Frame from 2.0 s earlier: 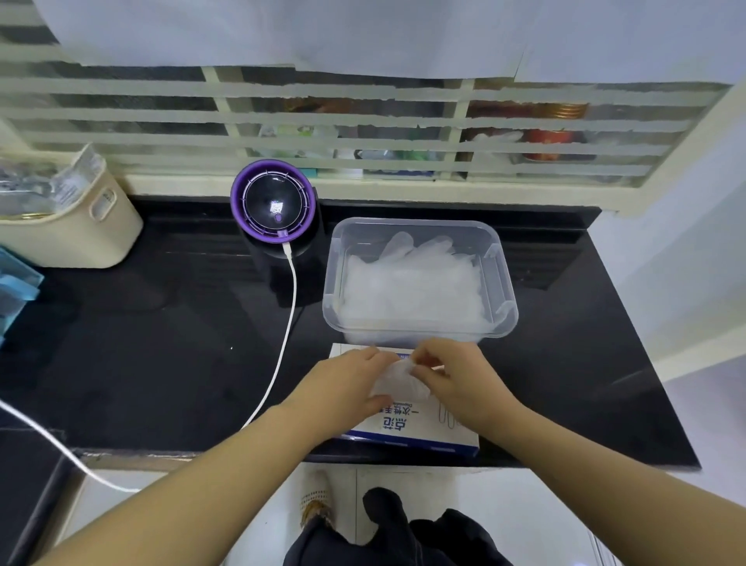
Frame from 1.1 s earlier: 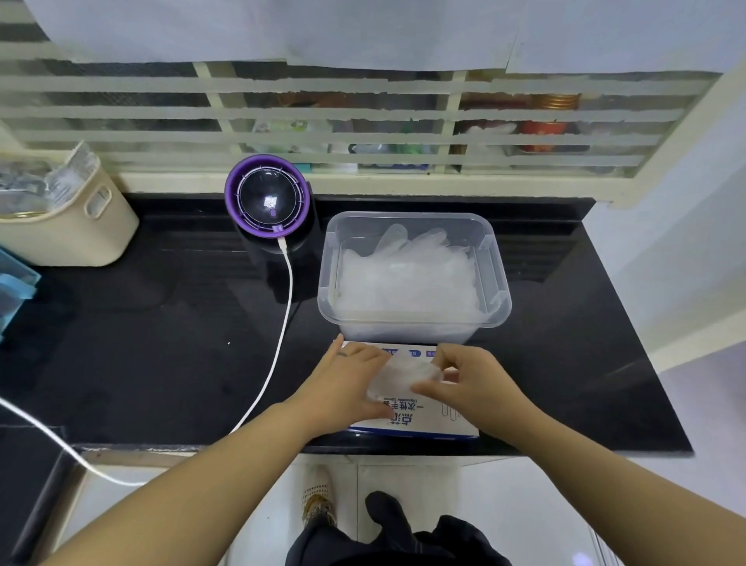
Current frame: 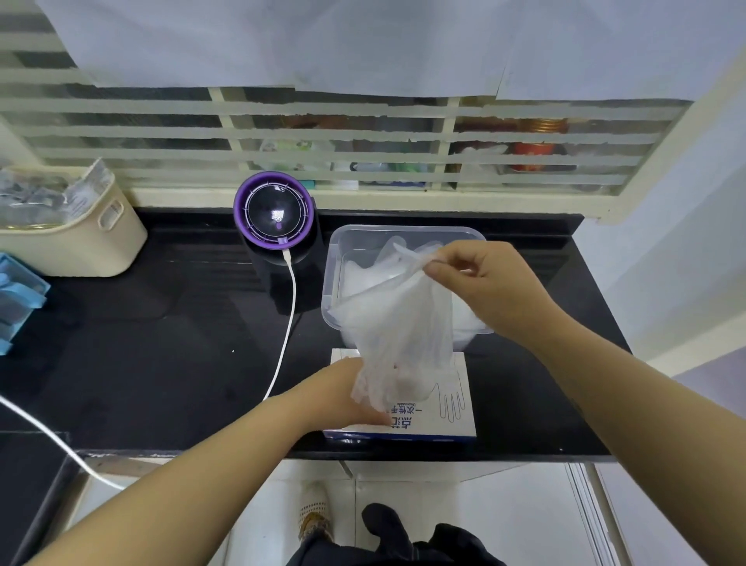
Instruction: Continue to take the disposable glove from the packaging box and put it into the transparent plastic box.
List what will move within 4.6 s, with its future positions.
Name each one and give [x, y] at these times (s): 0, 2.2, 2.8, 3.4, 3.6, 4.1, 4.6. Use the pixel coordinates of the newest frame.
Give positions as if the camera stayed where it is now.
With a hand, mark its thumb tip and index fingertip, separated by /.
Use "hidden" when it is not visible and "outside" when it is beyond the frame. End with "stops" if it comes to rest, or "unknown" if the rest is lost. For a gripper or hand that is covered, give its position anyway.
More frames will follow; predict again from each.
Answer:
clear disposable glove: [402, 324] [412, 329] [419, 313] [398, 236] [399, 234] [374, 218] [397, 236]
left hand: [396, 418]/[396, 396] [370, 313]/[386, 290] [384, 303]/[385, 286] [348, 221]/[368, 223] [335, 173]/[379, 213] [352, 188]/[368, 174] [349, 224]/[370, 197]
right hand: [424, 263]/[420, 272] [423, 295]/[414, 275] [419, 275]/[410, 270] [427, 212]/[417, 212] [423, 208]/[412, 212] [469, 179]/[458, 219] [440, 211]/[445, 190]

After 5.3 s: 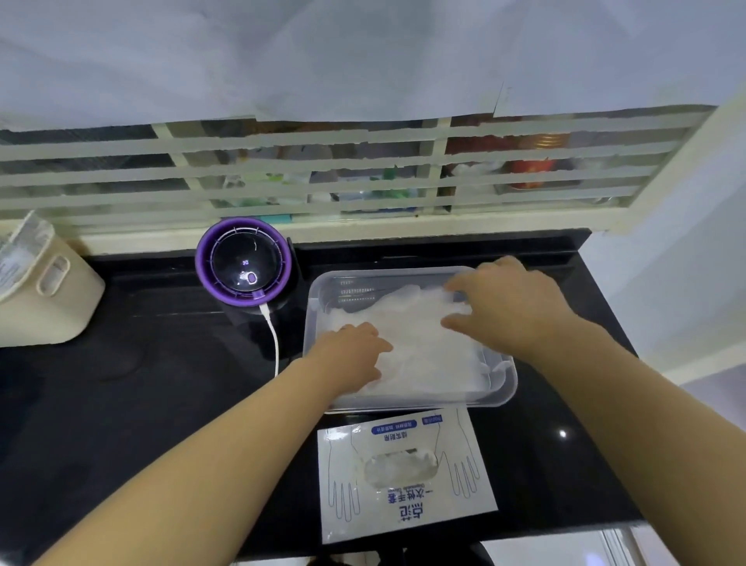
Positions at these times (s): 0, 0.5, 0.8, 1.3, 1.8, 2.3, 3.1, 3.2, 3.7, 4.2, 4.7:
clear disposable glove: [410, 338] [395, 347] [399, 347] hidden hidden hidden hidden hidden hidden hidden hidden
clear disposable glove: hidden hidden hidden hidden hidden hidden [388, 470] [390, 472] [399, 434] [404, 384] [397, 324]
left hand: [379, 365]/[395, 336] [360, 375]/[385, 329] [352, 380]/[380, 323] [376, 365]/[402, 350] [379, 523]/[391, 463] [373, 524]/[390, 465] [370, 525]/[386, 468] [370, 525]/[387, 465] [369, 533]/[386, 470] [279, 342]/[354, 357] [350, 330]/[363, 314]
right hand: [440, 311]/[445, 277] [405, 382]/[406, 310] [424, 377]/[414, 309] [398, 432]/[385, 431] [424, 492]/[407, 468] [407, 498]/[402, 470] [391, 460]/[386, 453] [393, 459]/[387, 454] [422, 387]/[415, 397] [394, 325]/[388, 323] [395, 326]/[378, 295]

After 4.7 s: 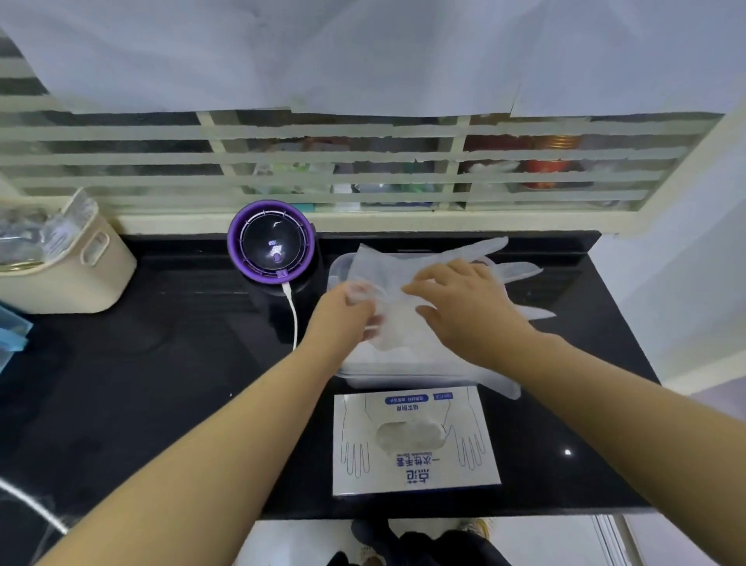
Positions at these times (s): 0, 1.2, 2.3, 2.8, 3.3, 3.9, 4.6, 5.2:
clear disposable glove: [414, 301] [411, 325] hidden hidden hidden hidden hidden hidden
clear disposable glove: hidden hidden hidden [390, 439] [389, 417] [423, 321] [376, 303] [402, 326]
left hand: [369, 305]/[381, 292] [375, 358]/[369, 321] [368, 479]/[391, 439] [365, 481]/[395, 433] [367, 483]/[387, 408] [374, 231]/[392, 272] [356, 296]/[347, 286] [361, 348]/[379, 327]
right hand: [412, 300]/[397, 273] [436, 355]/[431, 296] [426, 462]/[413, 440] [401, 432]/[400, 429] [415, 362]/[410, 368] [429, 250]/[422, 253] [387, 342]/[377, 305] [439, 360]/[408, 340]

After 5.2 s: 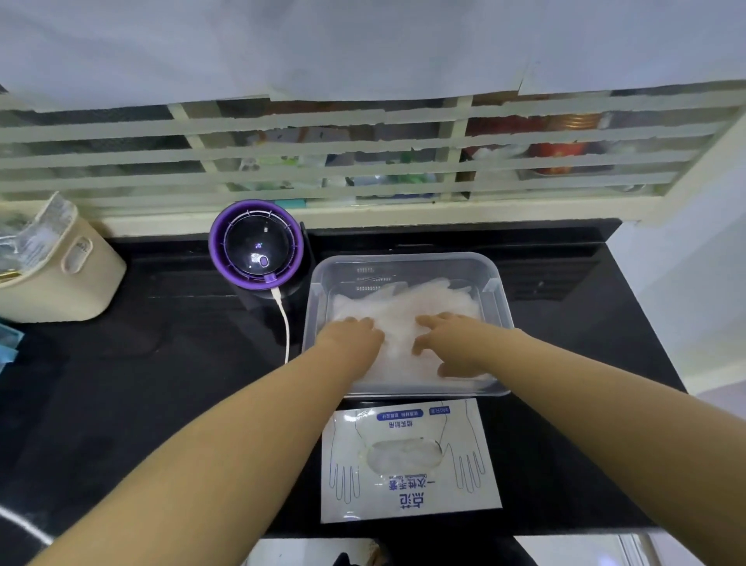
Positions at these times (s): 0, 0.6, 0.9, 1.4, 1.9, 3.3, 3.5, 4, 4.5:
clear disposable glove: hidden hidden hidden [391, 461] [382, 460] [422, 309] [406, 319] [401, 329] [396, 337]
left hand: [357, 355]/[377, 331] [347, 349]/[371, 322] [342, 406]/[364, 407] [356, 493]/[388, 452] [357, 489]/[388, 425] [381, 299]/[368, 250] [356, 306]/[344, 253] [378, 316]/[395, 304] [379, 365]/[382, 331]
right hand: [440, 367]/[408, 346] [426, 312]/[424, 313] [435, 464]/[418, 460] [416, 456]/[390, 444] [400, 466]/[400, 466] [421, 267]/[392, 259] [422, 295]/[415, 286] [414, 322]/[375, 309] [403, 334]/[398, 321]

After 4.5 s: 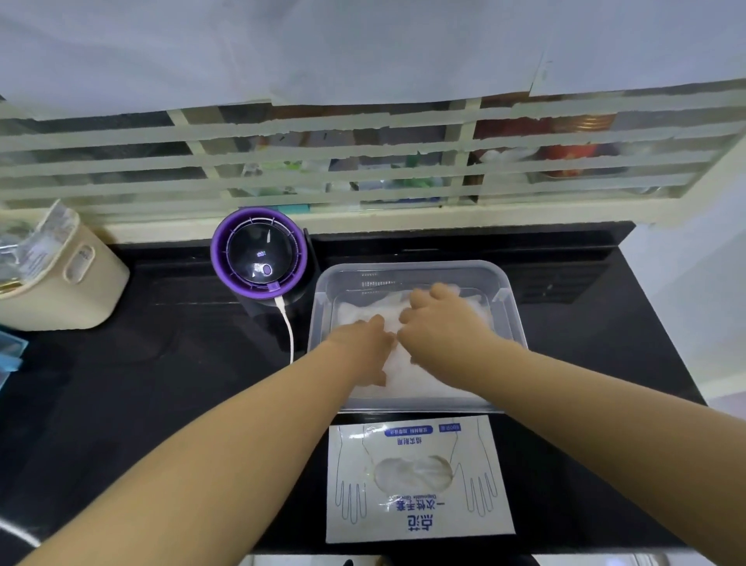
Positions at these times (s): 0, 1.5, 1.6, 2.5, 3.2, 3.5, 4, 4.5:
clear disposable glove: hidden hidden hidden [396, 472] [394, 473] [388, 420] [445, 377] [396, 312]
left hand: [385, 375]/[388, 339] [356, 370]/[367, 322] [354, 370]/[360, 338] [360, 520]/[395, 456] [360, 521]/[394, 434] [365, 527]/[390, 441] [306, 297]/[355, 312] [339, 314]/[320, 251]
right hand: [409, 344]/[404, 331] [426, 381]/[434, 327] [425, 370]/[433, 341] [426, 466]/[415, 458] [417, 463]/[423, 472] [418, 368]/[412, 359] [416, 303]/[421, 302] [393, 328]/[389, 289]

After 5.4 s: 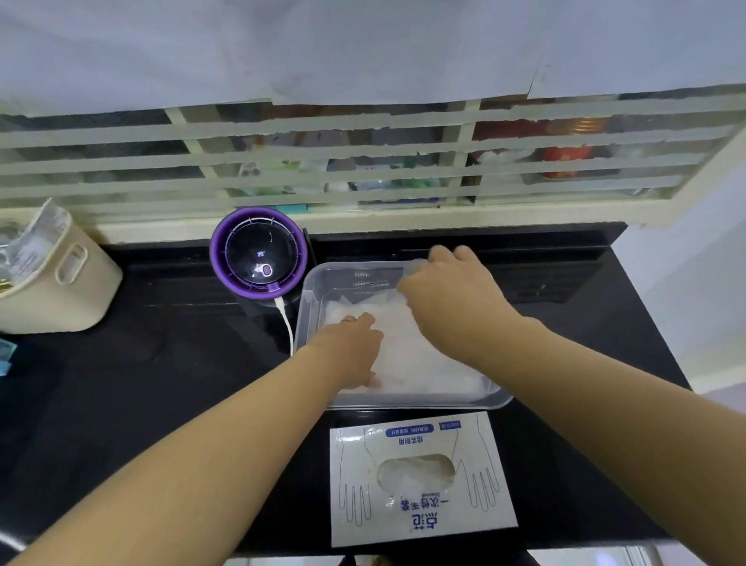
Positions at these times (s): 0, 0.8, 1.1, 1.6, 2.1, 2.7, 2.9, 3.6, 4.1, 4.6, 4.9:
clear disposable glove: [406, 342] [398, 340] [406, 343] [381, 342] [373, 347] [383, 340] [374, 342] [377, 343] [383, 349] stops
left hand: [378, 373]/[378, 332] [358, 365]/[364, 324] [351, 365]/[355, 335] [321, 343]/[349, 334] [337, 353]/[352, 339] [363, 379]/[339, 346] [337, 373]/[321, 340] [339, 374]/[323, 342] [331, 362]/[312, 360] [356, 368]/[376, 345] [368, 506]/[400, 465]
right hand: [419, 297]/[408, 292] [423, 376]/[431, 315] [426, 326]/[430, 304] [407, 486]/[401, 461] [380, 333]/[366, 295] [413, 358]/[417, 317] [413, 366]/[416, 324] [386, 372]/[397, 369] [410, 356]/[424, 354] [413, 406]/[421, 407] [432, 485]/[394, 483]

